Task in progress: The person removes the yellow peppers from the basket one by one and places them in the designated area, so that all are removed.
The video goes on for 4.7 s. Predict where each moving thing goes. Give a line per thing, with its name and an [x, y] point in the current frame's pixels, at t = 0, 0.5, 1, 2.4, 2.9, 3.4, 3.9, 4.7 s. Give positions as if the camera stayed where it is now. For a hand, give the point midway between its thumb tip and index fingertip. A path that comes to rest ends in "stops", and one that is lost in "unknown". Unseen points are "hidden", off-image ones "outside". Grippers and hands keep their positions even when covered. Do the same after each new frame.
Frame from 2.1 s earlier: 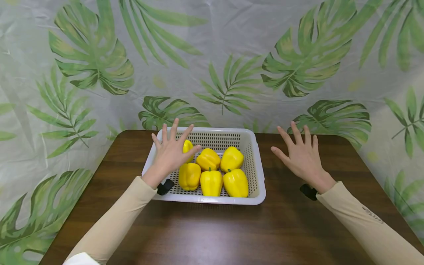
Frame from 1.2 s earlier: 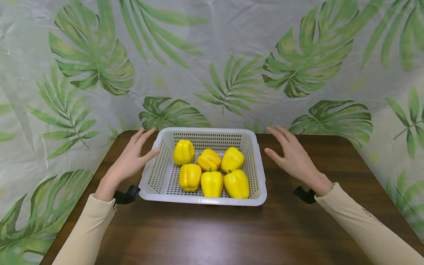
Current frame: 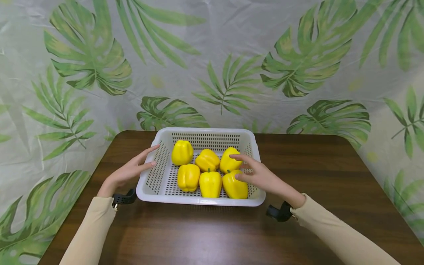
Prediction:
yellow bell pepper: [235, 185] [235, 185] [230, 185] [228, 178] [234, 166] [246, 160] [256, 155] [272, 149]
right hand: [236, 166] [232, 172] [231, 179] [230, 170] [238, 160] [249, 152] [261, 146] [278, 140]

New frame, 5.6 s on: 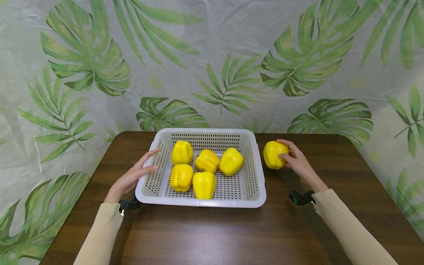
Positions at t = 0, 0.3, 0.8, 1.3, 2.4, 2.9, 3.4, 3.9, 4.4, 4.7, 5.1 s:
right hand: [281, 146] [280, 149] [277, 151] [278, 150] [280, 143] [261, 147] [240, 159] [220, 169] [212, 174] [208, 177] [206, 180]

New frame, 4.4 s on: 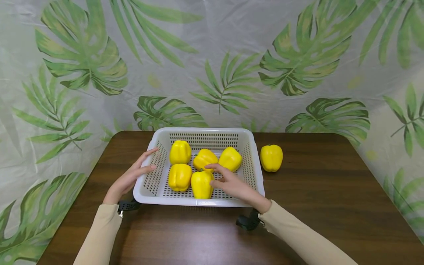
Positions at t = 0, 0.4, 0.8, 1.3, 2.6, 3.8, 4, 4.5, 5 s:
yellow bell pepper: [202, 185] [202, 185] [202, 185] [201, 185] [209, 174] [241, 161] [247, 159] [260, 156] [272, 155]
right hand: [210, 174] [207, 176] [205, 179] [205, 180] [215, 167] [249, 154] [255, 152] [268, 149] [280, 147]

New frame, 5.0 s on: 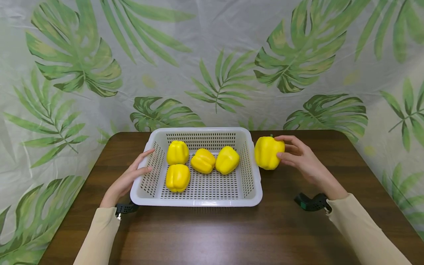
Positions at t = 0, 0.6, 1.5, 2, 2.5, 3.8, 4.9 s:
yellow bell pepper: [269, 153] [288, 151] [295, 155] [294, 158] stops
right hand: [277, 146] [295, 143] [302, 147] [299, 149] [297, 148] [289, 141] [236, 146]

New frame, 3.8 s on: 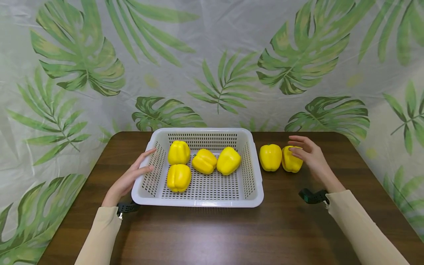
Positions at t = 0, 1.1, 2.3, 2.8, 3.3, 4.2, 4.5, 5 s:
yellow bell pepper: [179, 178] [179, 178] [179, 178] [179, 178] [179, 178] [180, 178] [181, 175] [190, 163]
right hand: [291, 142] [238, 146] [202, 158] [188, 168] [181, 173] [182, 172] [184, 167] [194, 157]

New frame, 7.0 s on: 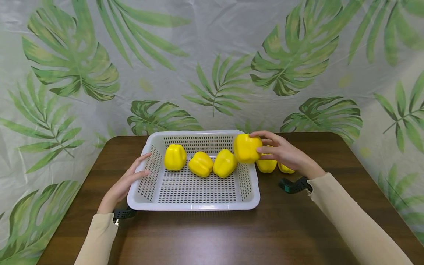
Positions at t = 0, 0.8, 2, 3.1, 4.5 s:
yellow bell pepper: [248, 148] [273, 148] [307, 153] [313, 162] [310, 159]
right hand: [255, 142] [282, 142] [316, 149] [318, 156] [323, 148]

